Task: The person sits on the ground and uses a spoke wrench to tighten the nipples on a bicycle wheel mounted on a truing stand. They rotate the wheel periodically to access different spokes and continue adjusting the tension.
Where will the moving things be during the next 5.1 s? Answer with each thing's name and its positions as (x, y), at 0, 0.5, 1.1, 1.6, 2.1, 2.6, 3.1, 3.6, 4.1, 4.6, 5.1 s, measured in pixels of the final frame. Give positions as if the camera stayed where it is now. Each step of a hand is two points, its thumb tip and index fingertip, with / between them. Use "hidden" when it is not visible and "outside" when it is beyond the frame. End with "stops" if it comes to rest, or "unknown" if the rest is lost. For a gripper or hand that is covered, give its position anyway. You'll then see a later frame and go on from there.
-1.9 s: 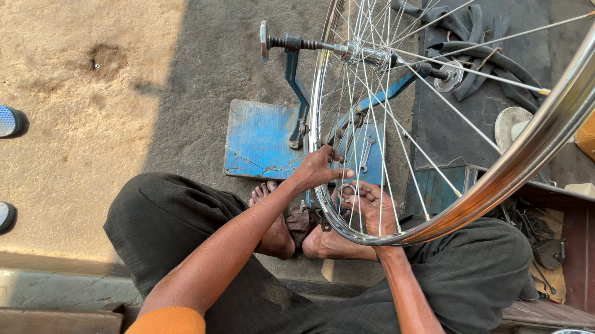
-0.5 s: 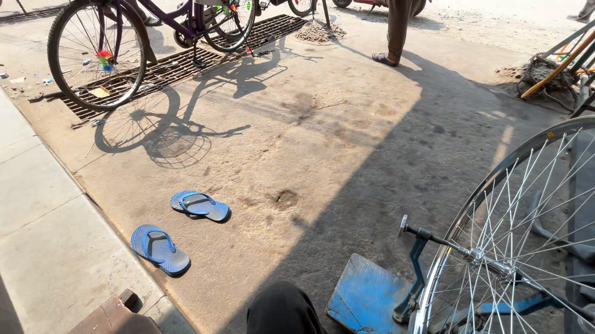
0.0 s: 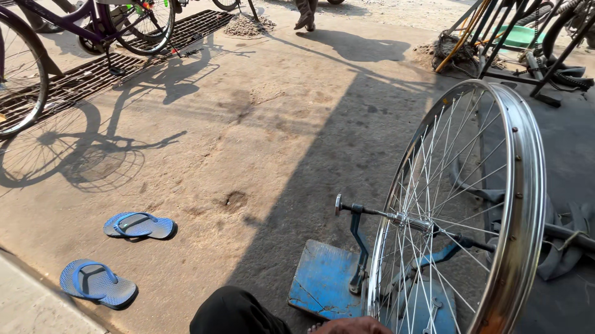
chrome spoked bicycle wheel: hidden hidden (444, 227) (449, 239) (453, 241) (454, 239) stops

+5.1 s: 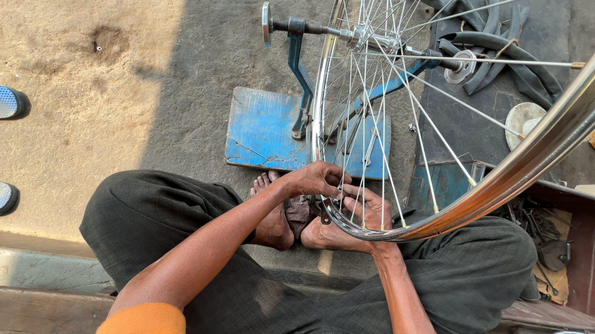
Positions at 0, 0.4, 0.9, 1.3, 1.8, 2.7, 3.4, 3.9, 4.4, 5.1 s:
small ring-shaped metal spoke wrench: (338, 193) (341, 196) (339, 192) (341, 190) (360, 178) (363, 182) (348, 188) (338, 187) (338, 191) (342, 192)
left hand: (340, 199)/(348, 182) (344, 198)/(335, 187) (338, 187)/(331, 182) (339, 177)/(332, 178) (373, 139)/(361, 142) (363, 151)/(351, 151) (349, 156)/(341, 138) (353, 156)/(340, 140) (342, 182)/(346, 175) (343, 193)/(329, 184)
right hand: (347, 201)/(344, 189) (352, 202)/(349, 191) (340, 197)/(340, 184) (340, 193)/(339, 180) (368, 177)/(367, 170) (370, 184)/(370, 176) (355, 190)/(356, 179) (339, 190)/(341, 179) (347, 195)/(343, 181) (349, 199)/(345, 185)

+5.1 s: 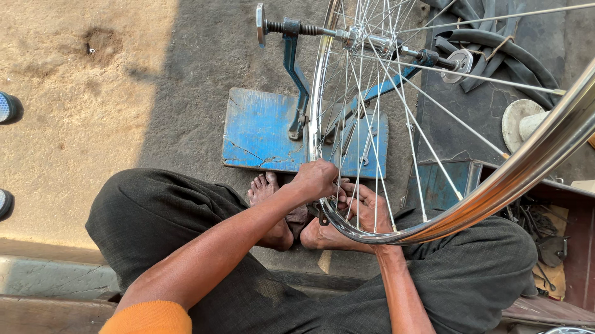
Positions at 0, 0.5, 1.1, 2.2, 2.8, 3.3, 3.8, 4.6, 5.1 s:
small ring-shaped metal spoke wrench: (337, 191) (342, 194) (349, 212) (341, 197) (339, 192) (350, 179) (365, 178) stops
left hand: (339, 193)/(325, 183) (346, 195)/(330, 191) (342, 214)/(342, 212) (337, 202)/(334, 194) (343, 196)/(326, 184) (343, 125)/(334, 116) (349, 149)/(340, 124) (342, 155)/(329, 134) (373, 162)/(354, 165)
right hand: (345, 199)/(341, 185) (341, 194)/(338, 191) (341, 214)/(337, 203) (350, 205)/(345, 193) (337, 201)/(338, 183) (347, 189)/(352, 175) (365, 183)/(372, 173) stops

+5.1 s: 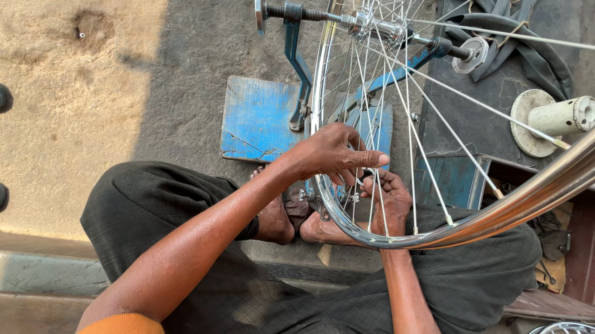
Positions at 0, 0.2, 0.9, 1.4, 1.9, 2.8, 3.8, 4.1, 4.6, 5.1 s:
small ring-shaped metal spoke wrench: (367, 176) (368, 175) (366, 176) (369, 176) (353, 181) (341, 187) (342, 184) (343, 186) (346, 194) (352, 184)
left hand: (381, 160)/(359, 161) (369, 164)/(349, 157) (337, 109)/(331, 124) (343, 113)/(337, 120) (343, 132)/(329, 109) (348, 171)/(341, 172) (348, 186)/(332, 179) (349, 181)/(336, 177) (357, 159)/(332, 141) (366, 170)/(343, 156)
right hand: (370, 178)/(374, 171) (370, 179)/(375, 171) (371, 179)/(376, 170) (375, 179)/(380, 170) (359, 186)/(363, 173) (343, 194)/(348, 179) (348, 190)/(344, 177) (356, 182)/(344, 182) (348, 200)/(345, 189) (357, 183)/(358, 175)

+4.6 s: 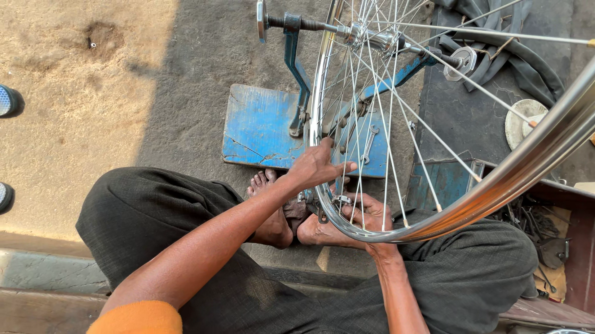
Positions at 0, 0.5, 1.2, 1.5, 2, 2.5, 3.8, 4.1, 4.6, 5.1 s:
small ring-shaped metal spoke wrench: (343, 200) (349, 191) (338, 191) (338, 195) (335, 196) (339, 193) (371, 195) (370, 194) (371, 193) hidden
left hand: (354, 167)/(330, 150) (362, 177)/(340, 164) (342, 150)/(345, 156) (339, 176)/(342, 176) (337, 188)/(339, 188) (343, 192)/(337, 187) (347, 182)/(339, 154) (349, 182)/(342, 161) (342, 174)/(327, 151) (299, 144)/(295, 162)
right hand: (344, 206)/(342, 196) (354, 190)/(355, 182) (343, 191)/(342, 182) (340, 195)/(343, 182) (339, 196)/(341, 189) (342, 196)/(342, 184) (371, 199)/(366, 188) (372, 199)/(365, 188) (375, 195)/(369, 185) (440, 194)/(429, 192)

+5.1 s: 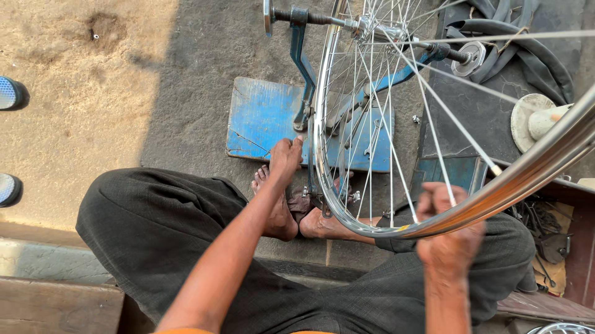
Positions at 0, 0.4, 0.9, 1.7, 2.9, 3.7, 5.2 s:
chrome spoked bicycle wheel: (387, 32) (384, 32) (386, 37) (383, 37) (377, 39) (373, 39) (378, 35)
left hand: (301, 138)/(297, 156) (303, 161)/(310, 178) (297, 163)/(305, 175) (297, 164)/(306, 174) (318, 206)/(297, 183) (294, 188)/(293, 186) (319, 199)/(316, 202)
right hand: (444, 191)/(433, 188) (494, 218)/(505, 184) (333, 248)/(330, 240) (330, 244)/(331, 236) outside/(560, 182) (435, 231)/(432, 214) (395, 218)/(393, 209)

